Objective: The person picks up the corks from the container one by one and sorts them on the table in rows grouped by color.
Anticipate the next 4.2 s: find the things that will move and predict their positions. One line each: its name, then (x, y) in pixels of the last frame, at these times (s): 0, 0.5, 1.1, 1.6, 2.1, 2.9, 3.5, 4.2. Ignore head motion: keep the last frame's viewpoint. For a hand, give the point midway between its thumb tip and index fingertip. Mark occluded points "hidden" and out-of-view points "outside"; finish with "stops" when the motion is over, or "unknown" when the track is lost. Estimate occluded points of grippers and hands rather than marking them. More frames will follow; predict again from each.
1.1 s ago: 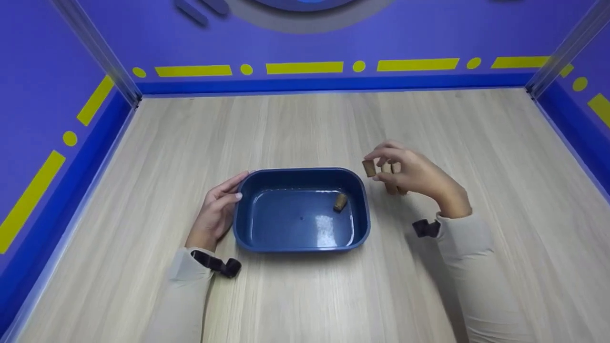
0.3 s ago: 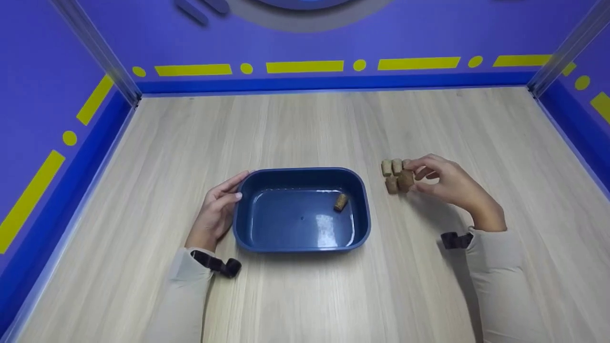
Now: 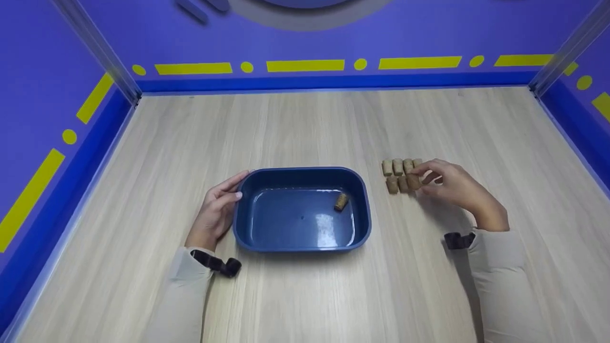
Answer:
right hand: (421, 185) (420, 188) (420, 188) (413, 178) (385, 180) (342, 205) stops

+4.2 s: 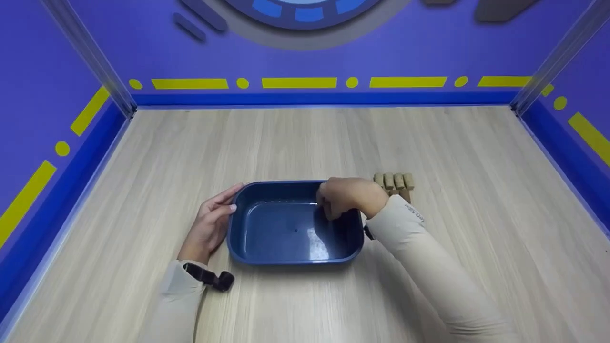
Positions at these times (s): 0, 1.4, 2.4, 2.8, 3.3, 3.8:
dark brown cork: (327, 209) (343, 193) (395, 192) (408, 194) (417, 196) (416, 197)
right hand: (335, 218) (347, 201) (397, 196) (412, 198) (420, 199) (418, 200)

